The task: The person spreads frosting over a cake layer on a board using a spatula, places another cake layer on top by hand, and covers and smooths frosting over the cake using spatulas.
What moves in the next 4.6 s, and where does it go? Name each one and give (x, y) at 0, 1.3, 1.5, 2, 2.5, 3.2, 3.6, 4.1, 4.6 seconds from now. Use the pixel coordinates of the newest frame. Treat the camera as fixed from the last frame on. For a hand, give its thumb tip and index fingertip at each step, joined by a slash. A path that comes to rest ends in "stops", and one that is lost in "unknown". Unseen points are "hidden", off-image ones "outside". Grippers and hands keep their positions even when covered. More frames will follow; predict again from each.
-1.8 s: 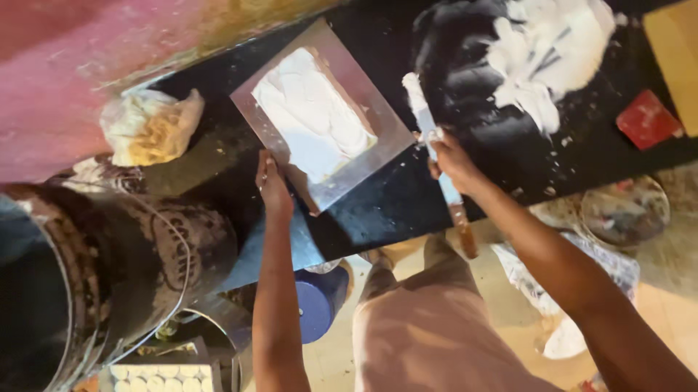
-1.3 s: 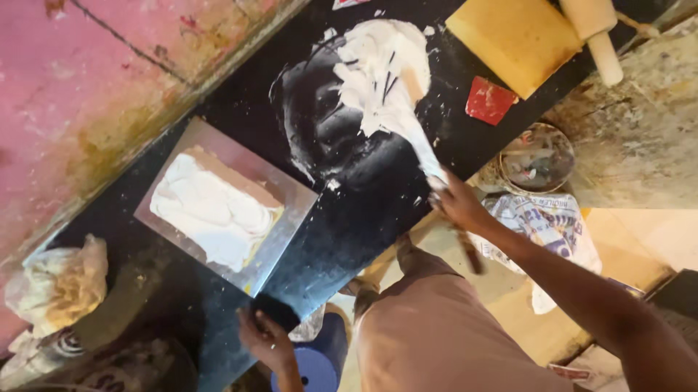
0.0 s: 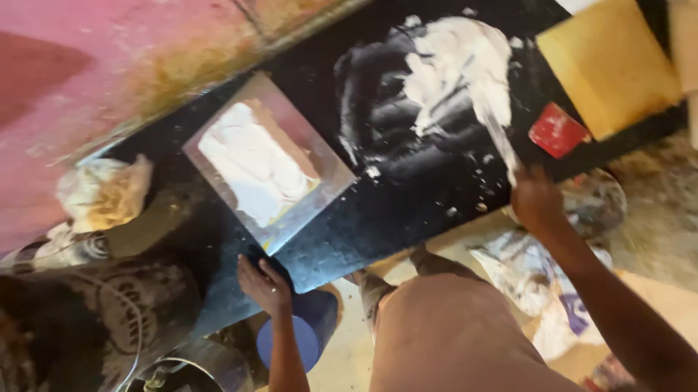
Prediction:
long wooden-handled spatula: (510, 166) (374, 197) (387, 196) (494, 146) (493, 120) (216, 147) (209, 148) (213, 127) (437, 163)
left hand: (261, 262)/(239, 257) (366, 239)/(367, 236) (384, 238)/(389, 236) (412, 234)/(401, 211) (263, 262)/(231, 260) (280, 249)/(249, 237) (278, 248)/(250, 236) stops
right hand: (518, 190)/(517, 175) (564, 84)/(570, 70) (532, 163)/(539, 137) (488, 151)/(496, 125) (495, 132)/(487, 118) (219, 184)/(219, 178) (218, 178)/(222, 171) (222, 172)/(225, 168) (415, 159)/(410, 137)

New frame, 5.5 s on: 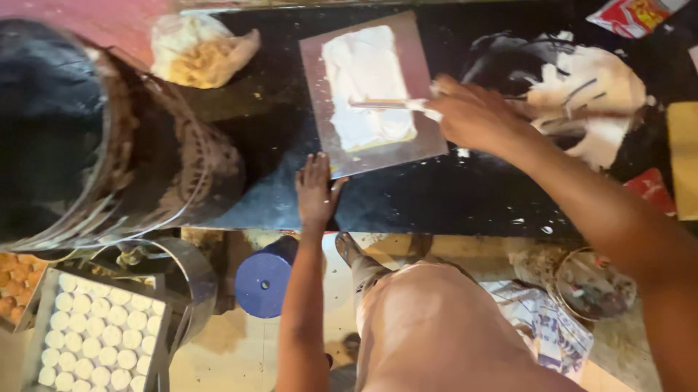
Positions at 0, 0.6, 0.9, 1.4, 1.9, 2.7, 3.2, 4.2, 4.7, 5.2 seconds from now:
long wooden-handled spatula: (442, 107) (374, 66) (318, 4) (372, 74) (393, 59) (606, 147) (415, 95) (349, 28) (350, 20) (484, 150)
right hand: (448, 122)/(427, 111) (356, 106)/(360, 103) (325, 51)/(328, 45) (358, 124)/(358, 122) (356, 105)/(358, 103) (602, 159)/(602, 146) (401, 118)/(389, 111) (332, 72)/(333, 68) (331, 71)/(332, 68) (480, 153)/(479, 139)

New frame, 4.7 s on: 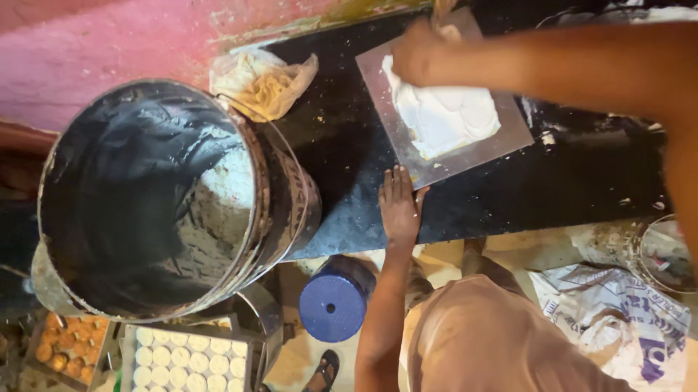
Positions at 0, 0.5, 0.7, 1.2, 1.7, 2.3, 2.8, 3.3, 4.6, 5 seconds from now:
long wooden-handled spatula: (438, 15) (592, 134) (692, 115) (679, 143) (545, 76) (461, 63) (489, 49) (452, 60) (595, 155) outside
left hand: (426, 187)/(401, 167) (427, 188)/(407, 166) (428, 182)/(407, 159) (420, 182)/(400, 160) (417, 181)/(392, 158) (419, 177)/(395, 158) (418, 177)/(394, 157) (420, 179)/(396, 158) (409, 186)/(392, 163) (415, 180)/(397, 156)
right hand: (416, 72)/(415, 68) (589, 138)/(584, 124) (670, 127)/(675, 112) (674, 154)/(665, 149) (498, 126)/(489, 121) (446, 119)/(448, 116) (448, 100)/(447, 97) (444, 111)/(445, 107) (592, 163)/(588, 144) (685, 114)/(684, 98)

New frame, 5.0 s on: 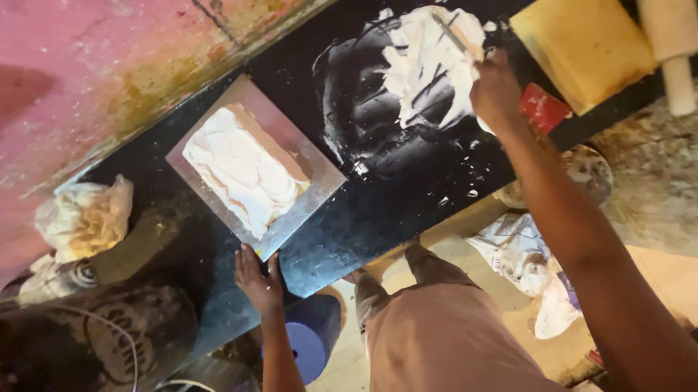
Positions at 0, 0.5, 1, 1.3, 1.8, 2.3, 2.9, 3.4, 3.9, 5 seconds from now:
long wooden-handled spatula: (487, 71) (437, 148) (208, 201) (215, 201) (175, 172) (163, 134) (232, 184) (342, 98) (467, 198) (360, 151)
square board with frosted cake: (252, 169) (252, 169) (252, 169) (252, 169) (252, 169) (252, 169) (252, 169) (252, 169) (256, 172) (266, 190)
left hand: (275, 255)/(244, 246) (272, 257)/(240, 250) (271, 258)/(240, 250) (268, 258)/(239, 250) (268, 260)/(242, 252) (269, 261)/(241, 253) (268, 258)/(237, 252) (268, 262)/(237, 255) (227, 233)/(216, 226) (210, 253)/(219, 244)
right hand: (479, 86)/(473, 70) (437, 162)/(423, 151) (224, 248)/(224, 239) (228, 243)/(233, 234) (203, 213)/(206, 205) (184, 179)/(183, 173) (255, 220)/(258, 213) (355, 135)/(347, 134) (472, 204)/(468, 188) (347, 136)/(343, 123)

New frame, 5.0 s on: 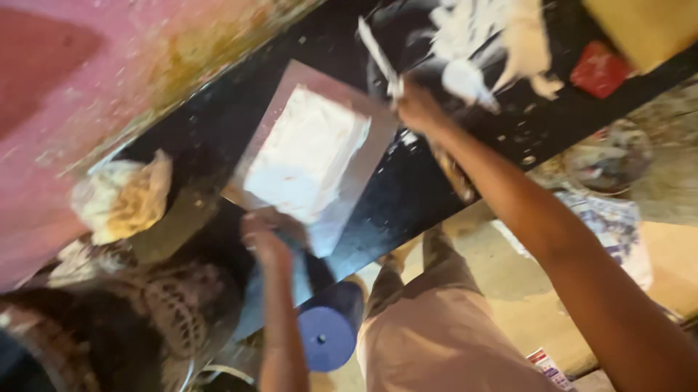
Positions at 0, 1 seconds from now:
long wooden-handled spatula: (414, 118) (517, 126)
square board with frosted cake: (310, 156) (309, 140)
left hand: (253, 216)/(260, 209) (300, 225)/(260, 219)
right hand: (402, 101)/(398, 87) (511, 136)/(505, 135)

